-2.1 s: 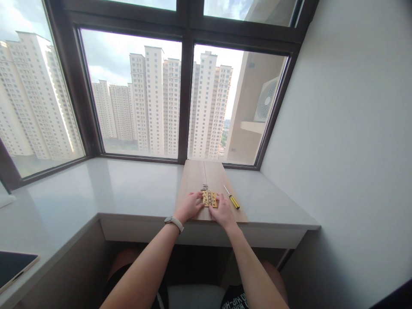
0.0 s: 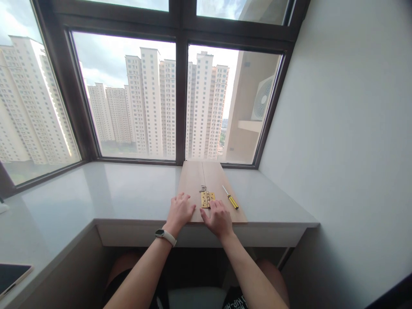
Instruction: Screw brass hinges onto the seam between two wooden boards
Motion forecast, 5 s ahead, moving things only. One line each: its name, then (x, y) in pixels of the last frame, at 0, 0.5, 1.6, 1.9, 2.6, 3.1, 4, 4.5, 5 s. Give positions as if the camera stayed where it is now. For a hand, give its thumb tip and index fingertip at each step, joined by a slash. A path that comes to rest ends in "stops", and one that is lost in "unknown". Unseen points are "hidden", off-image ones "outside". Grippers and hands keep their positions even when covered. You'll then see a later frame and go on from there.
left hand: (194, 204)/(191, 197) (195, 205)/(192, 198) (204, 207)/(207, 205) (204, 208)/(207, 207) (203, 208)/(206, 207) (203, 208)/(207, 205) (203, 208)/(206, 204) (203, 208)/(206, 204) (201, 207)/(204, 201)
right hand: (203, 209)/(208, 207) (205, 208)/(208, 208) (215, 206)/(212, 206) (215, 206)/(211, 206) (215, 206)/(211, 208) (215, 206)/(212, 207) (218, 208)/(212, 206) (218, 209)/(212, 207) (208, 194)/(207, 196)

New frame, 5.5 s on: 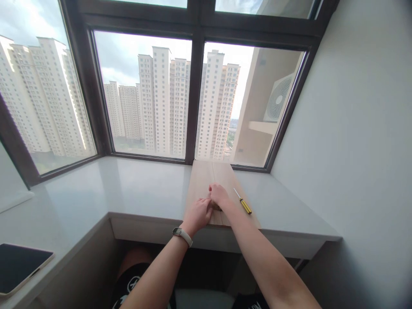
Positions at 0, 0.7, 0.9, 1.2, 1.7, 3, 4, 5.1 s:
yellow and black screwdriver: (244, 203) (244, 203) (244, 203) (244, 203) (244, 203) (244, 203) (244, 203) (238, 197)
small metal screw: hidden hidden hidden hidden (217, 179) (213, 193) stops
right hand: (212, 193)/(210, 193) (220, 186)/(218, 186) (217, 185)/(216, 186) (214, 187)/(214, 186) (216, 180)/(217, 180) (217, 191)/(214, 193) (214, 192)/(216, 195) (241, 201)/(244, 201)

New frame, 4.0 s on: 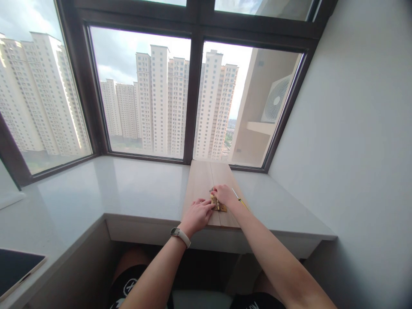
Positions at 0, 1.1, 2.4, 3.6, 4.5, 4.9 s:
yellow and black screwdriver: (240, 200) (237, 197) (224, 187) (220, 180) stops
left hand: (213, 211)/(217, 207) (213, 210)/(217, 206) (213, 211)/(217, 207) (215, 194)/(216, 193) (214, 194)/(215, 194) (213, 199)/(214, 196)
right hand: (212, 192)/(215, 195) (239, 201)/(242, 201) (225, 185)/(223, 187) (220, 180)/(217, 179) (215, 175)/(216, 175) (215, 173)/(214, 171)

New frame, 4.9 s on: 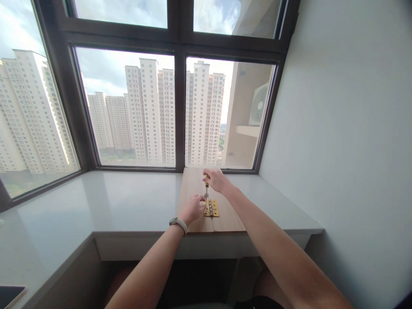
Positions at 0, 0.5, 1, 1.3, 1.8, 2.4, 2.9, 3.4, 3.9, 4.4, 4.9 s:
left hand: (205, 205)/(206, 201) (209, 215)/(209, 208) (209, 215)/(210, 209) (209, 214)/(210, 209) (209, 215)/(210, 209) (209, 215)/(211, 208) (209, 215)/(211, 205) (209, 215)/(213, 208) (212, 215)/(213, 207) (212, 215)/(215, 210) (211, 216)/(214, 211)

